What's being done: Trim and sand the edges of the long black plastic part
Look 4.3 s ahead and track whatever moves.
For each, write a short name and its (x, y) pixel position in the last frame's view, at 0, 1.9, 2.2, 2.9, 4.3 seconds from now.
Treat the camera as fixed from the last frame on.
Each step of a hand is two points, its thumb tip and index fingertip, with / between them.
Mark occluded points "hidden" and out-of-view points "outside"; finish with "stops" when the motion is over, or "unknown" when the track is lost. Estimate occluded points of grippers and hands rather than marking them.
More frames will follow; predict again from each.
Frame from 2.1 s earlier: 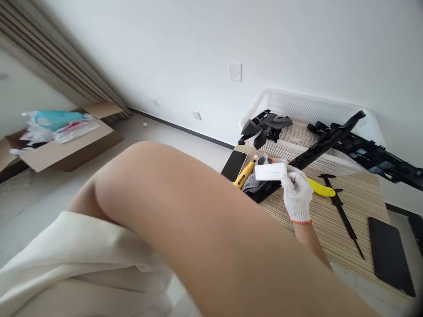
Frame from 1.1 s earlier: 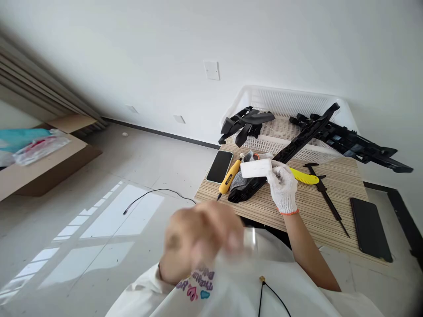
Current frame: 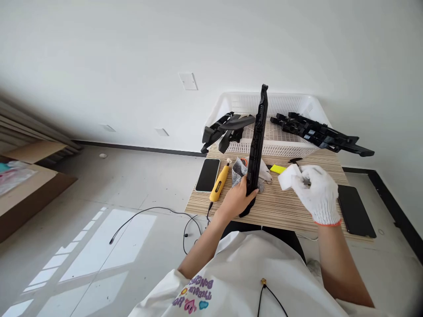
long black plastic part: (255, 157) (279, 154) (279, 154) (279, 154) (266, 160)
white and grey sanding block: (290, 177) (267, 181) (268, 181) (266, 183) (263, 188)
right hand: (296, 174)/(304, 185) (266, 186)/(267, 177) (266, 187)/(267, 177) (267, 189)/(265, 179) (265, 195)/(263, 186)

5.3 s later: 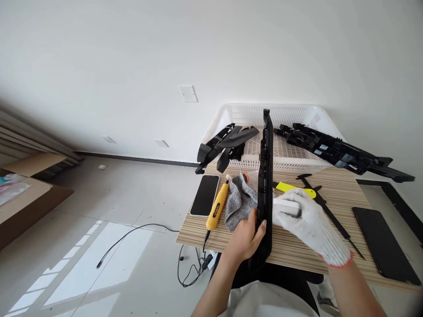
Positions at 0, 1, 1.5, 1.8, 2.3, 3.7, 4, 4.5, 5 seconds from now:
long black plastic part: (265, 183) (261, 185) (263, 186) (263, 181) (270, 183) (259, 173) (261, 174) (266, 169) (272, 168)
white and grey sanding block: (286, 208) (269, 218) (276, 208) (270, 207) (279, 201) (273, 201) (271, 205) (271, 205) (272, 210)
left hand: (264, 221)/(262, 218) (261, 231)/(256, 212) (262, 229)/(253, 212) (263, 227)/(256, 211) (268, 229)/(260, 216) (255, 215)/(254, 205) (251, 212)/(256, 204) (253, 205)/(263, 204) (256, 205)/(264, 208)
right hand: (279, 210)/(278, 205) (262, 214)/(256, 212) (269, 201)/(265, 195) (266, 198)/(265, 193) (270, 206)/(263, 204) (266, 205)/(261, 200) (265, 210)/(261, 208) (266, 214)/(266, 223) (270, 218)/(278, 236)

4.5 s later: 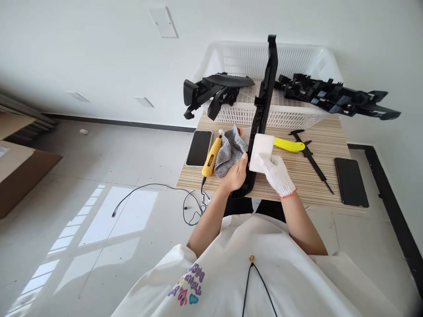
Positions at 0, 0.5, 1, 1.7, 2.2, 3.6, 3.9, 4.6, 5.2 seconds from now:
long black plastic part: (260, 122) (265, 121) (264, 128) (262, 132) (259, 134) (261, 129) (259, 131) (252, 128) (257, 130)
white and grey sanding block: (262, 153) (262, 160) (275, 163) (261, 178) (268, 181) (269, 164) (268, 164) (265, 167) (263, 167)
left hand: (245, 156)/(255, 158) (248, 156)/(255, 162) (245, 158)/(248, 175) (249, 158)/(246, 171) (247, 153)/(244, 166) (254, 154)/(247, 168) (253, 155)/(250, 166) (250, 149)/(253, 143) (255, 155)/(258, 151)
right hand: (256, 160)/(256, 170) (260, 166)/(266, 181) (268, 166)/(269, 182) (252, 185)/(254, 189) (258, 186)/(256, 182) (263, 169)/(259, 177) (263, 169)/(256, 173) (260, 172)/(260, 182) (259, 178)/(259, 179)

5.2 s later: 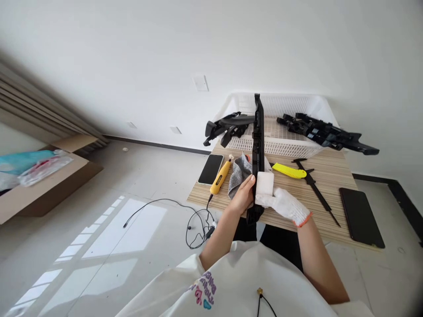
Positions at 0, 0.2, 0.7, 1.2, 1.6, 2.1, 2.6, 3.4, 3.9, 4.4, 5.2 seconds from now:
long black plastic part: (258, 156) (258, 151) (256, 150) (255, 150) (251, 147) (254, 148) (256, 146) (255, 158) stops
white and grey sanding block: (264, 188) (264, 187) (264, 184) (262, 178) (267, 175) (265, 174) (264, 173) (287, 167) (275, 173) (272, 178) (264, 173)
left hand: (256, 176)/(260, 174) (256, 177)/(259, 173) (252, 178)/(254, 169) (255, 175)/(256, 169) (247, 173)/(248, 168) (249, 172)/(248, 165) (251, 172)/(255, 166) (252, 174)/(259, 170) (252, 174)/(258, 168) (251, 175)/(257, 169) (249, 176)/(256, 172)
right hand: (259, 199)/(260, 200) (258, 197)/(259, 197) (256, 183)/(266, 176) (259, 181)/(270, 173) (271, 172)/(275, 172) unknown

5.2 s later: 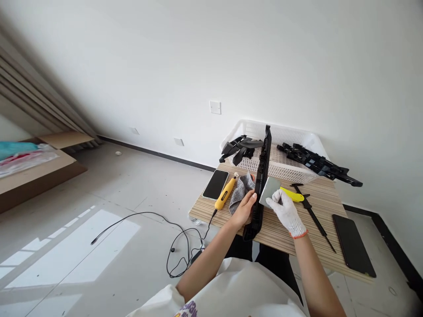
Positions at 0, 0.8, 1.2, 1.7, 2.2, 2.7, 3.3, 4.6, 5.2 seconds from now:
long black plastic part: (262, 179) (262, 181) (262, 178) (262, 178) (262, 177) (258, 173) (259, 175) (264, 170) (265, 169)
white and grey sanding block: (270, 192) (267, 205) (272, 204) (268, 209) (270, 207) (269, 203) (269, 205) (267, 203) (266, 198)
left hand: (256, 193)/(260, 190) (258, 196)/(260, 198) (256, 197)/(260, 201) (256, 197)/(259, 201) (257, 198)/(260, 202) (259, 196)/(263, 198) (259, 197)/(262, 200) (260, 196)/(259, 207) (259, 196)/(257, 207)
right hand: (266, 199)/(277, 203) (262, 213)/(275, 217) (267, 212)/(278, 216) (264, 219)/(276, 220) (269, 215)/(280, 216) (268, 209)/(278, 211) (267, 213)/(278, 214) (266, 205)/(278, 213) (264, 202)/(272, 211)

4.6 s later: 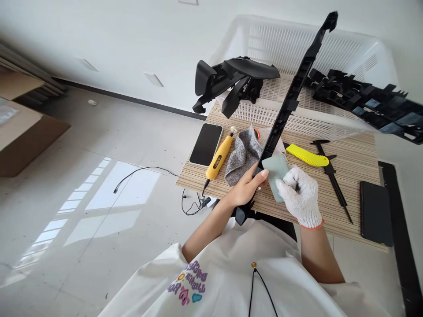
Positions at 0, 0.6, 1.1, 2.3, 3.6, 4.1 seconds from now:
long black plastic part: (280, 125) (280, 123) (276, 123) (268, 130) (269, 137) hidden
white and grey sanding block: (278, 176) (277, 170) (274, 168) (273, 167) (271, 171) (271, 171)
left hand: (268, 169)/(266, 179) (267, 169)/(262, 180) (264, 164)/(273, 169) (257, 168)/(254, 159) (260, 164)/(254, 156) unknown
right hand: (277, 180)/(293, 192) (274, 175)/(285, 190) (269, 173)/(277, 189) (268, 176)/(273, 194) (277, 178)/(273, 176) (276, 180)/(273, 175)

